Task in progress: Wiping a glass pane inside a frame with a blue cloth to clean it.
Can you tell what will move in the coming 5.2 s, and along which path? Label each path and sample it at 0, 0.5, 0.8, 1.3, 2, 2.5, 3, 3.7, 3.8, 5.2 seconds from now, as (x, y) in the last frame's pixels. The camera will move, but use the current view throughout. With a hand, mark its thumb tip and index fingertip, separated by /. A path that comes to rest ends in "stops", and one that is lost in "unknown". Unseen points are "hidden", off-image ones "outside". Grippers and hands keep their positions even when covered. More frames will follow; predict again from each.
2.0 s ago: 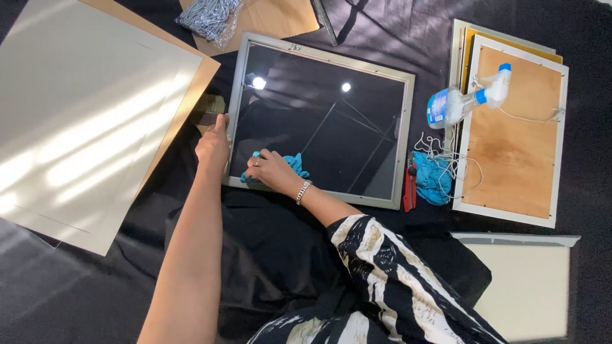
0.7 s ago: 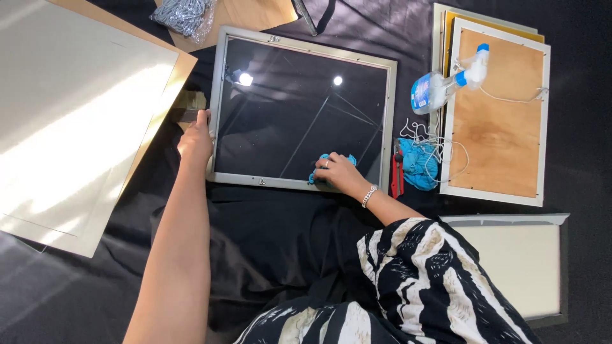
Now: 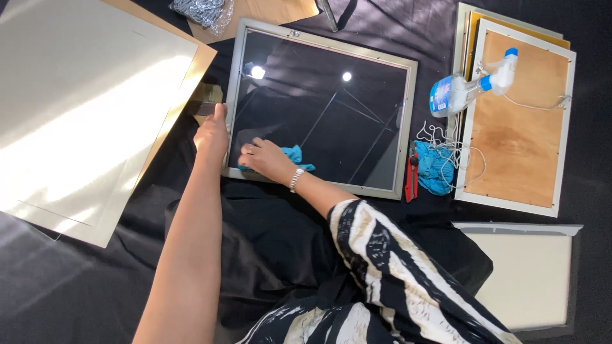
blue cleaning cloth: (282, 159) (276, 157) (310, 162) (359, 174) (402, 182) (368, 173) (315, 166) (269, 156) (270, 155) (265, 73)
right hand: (242, 160)/(248, 161) (264, 164)/(267, 164) (304, 169)/(307, 170) (354, 174)/(356, 178) (393, 183)/(403, 187) (339, 175)/(347, 176) (282, 169)/(287, 168) (231, 155)/(237, 154) (233, 154)/(238, 151) (247, 40)/(256, 50)

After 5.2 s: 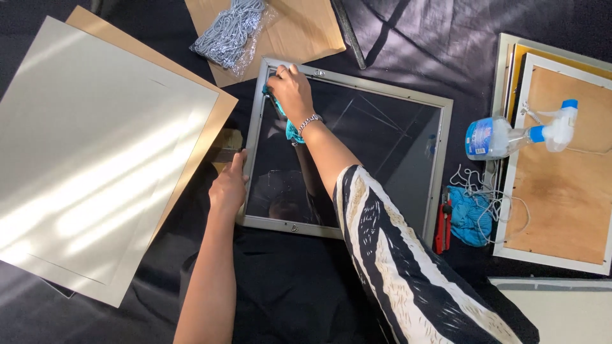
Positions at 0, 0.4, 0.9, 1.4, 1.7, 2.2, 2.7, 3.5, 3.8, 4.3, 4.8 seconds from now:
blue cleaning cloth: (286, 115) (285, 104) (339, 120) (386, 128) (409, 135) (408, 135) (411, 173) (402, 216) (400, 211) (396, 206) (390, 233)
right hand: (267, 80)/(276, 91) (282, 76)/(278, 71) (338, 91)/(349, 93) (393, 104)/(395, 104) (425, 112)/(429, 120) (427, 118)/(430, 122) (425, 164)/(436, 159) (406, 214)/(426, 206) (408, 203)/(412, 201) (405, 197)/(420, 189) (408, 231)/(414, 225)

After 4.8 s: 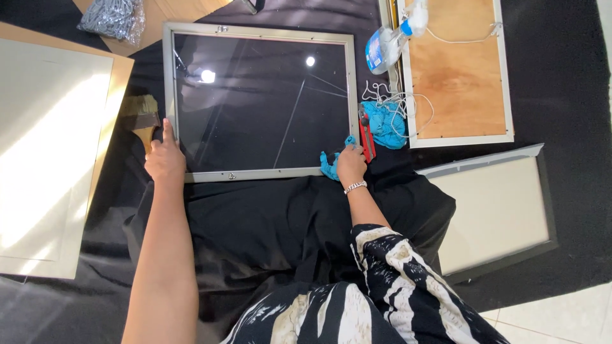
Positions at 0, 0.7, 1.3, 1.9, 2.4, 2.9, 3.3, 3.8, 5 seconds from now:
blue cleaning cloth: (335, 161) (288, 154) (329, 160) (314, 160) (318, 160) (283, 162) (328, 158) (330, 159) (278, 152)
right hand: (348, 154)/(353, 147) (261, 163)/(265, 145) (327, 162)/(326, 158) (310, 155)/(316, 157) (314, 157)/(317, 158) (284, 161)/(284, 164) (330, 158)/(331, 160) (329, 153)/(331, 158) (233, 159)/(242, 161)

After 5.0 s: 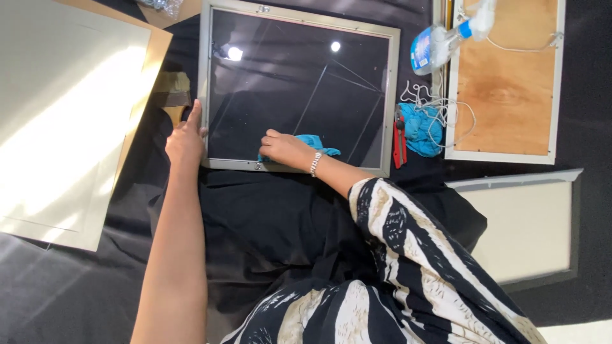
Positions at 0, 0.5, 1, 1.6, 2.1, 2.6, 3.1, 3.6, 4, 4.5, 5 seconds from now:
blue cleaning cloth: (305, 147) (255, 146) (284, 153) (382, 169) (336, 151) (259, 147) (348, 147) (334, 132) (245, 124) (335, 112) (335, 107)
right hand: (259, 149)/(268, 152) (208, 149)/(213, 150) (265, 151)/(277, 157) (377, 158)/(382, 162) (303, 149)/(312, 154) (217, 149)/(217, 145) (355, 134)/(358, 131) (324, 132)/(332, 116) (210, 124)/(208, 108) (338, 111)/(334, 95) (325, 105)/(336, 91)

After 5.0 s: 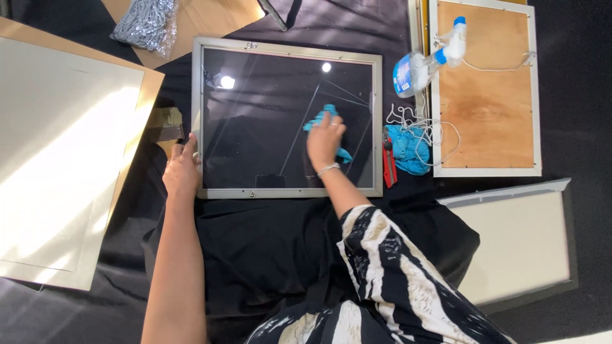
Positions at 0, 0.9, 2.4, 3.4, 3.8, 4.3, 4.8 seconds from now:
blue cleaning cloth: (325, 128) (350, 115) (360, 102) (235, 88) (354, 88) (274, 106) (244, 117)
left hand: (198, 161)/(194, 136) (193, 161)/(192, 131) (191, 162)/(192, 132) (203, 143)/(198, 123) (202, 141)/(197, 121) (198, 141)/(198, 119) (274, 122)/(259, 108)
right hand: (315, 127)/(325, 113) (353, 119)/(354, 103) (363, 103)/(368, 89) (243, 94)/(234, 76) (358, 95)/(360, 80) (269, 114)/(269, 93) (335, 146)/(333, 134)

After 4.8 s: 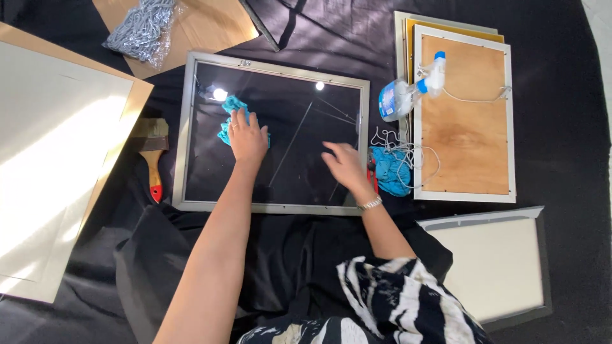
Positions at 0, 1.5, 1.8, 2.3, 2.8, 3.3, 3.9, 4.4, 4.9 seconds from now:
blue cleaning cloth: (236, 121) (195, 129) (197, 126) (197, 106) (201, 117) (198, 82) (199, 80) (207, 84) (237, 84)
left hand: (266, 129)/(252, 114) (209, 130)/(203, 110) (214, 130)/(209, 112) (209, 103)/(205, 89) (214, 112)/(212, 97) (206, 78)/(205, 70) (212, 81)/(213, 63) (223, 87)/(225, 69) (260, 87)/(266, 75)
right hand: (324, 156)/(323, 144) (361, 153)/(368, 141) (362, 153)/(368, 141) (361, 153)/(367, 141) (362, 151)/(368, 141) (362, 152)/(368, 139) (363, 150)/(369, 136) (351, 142)/(357, 127) (350, 144)/(356, 129)

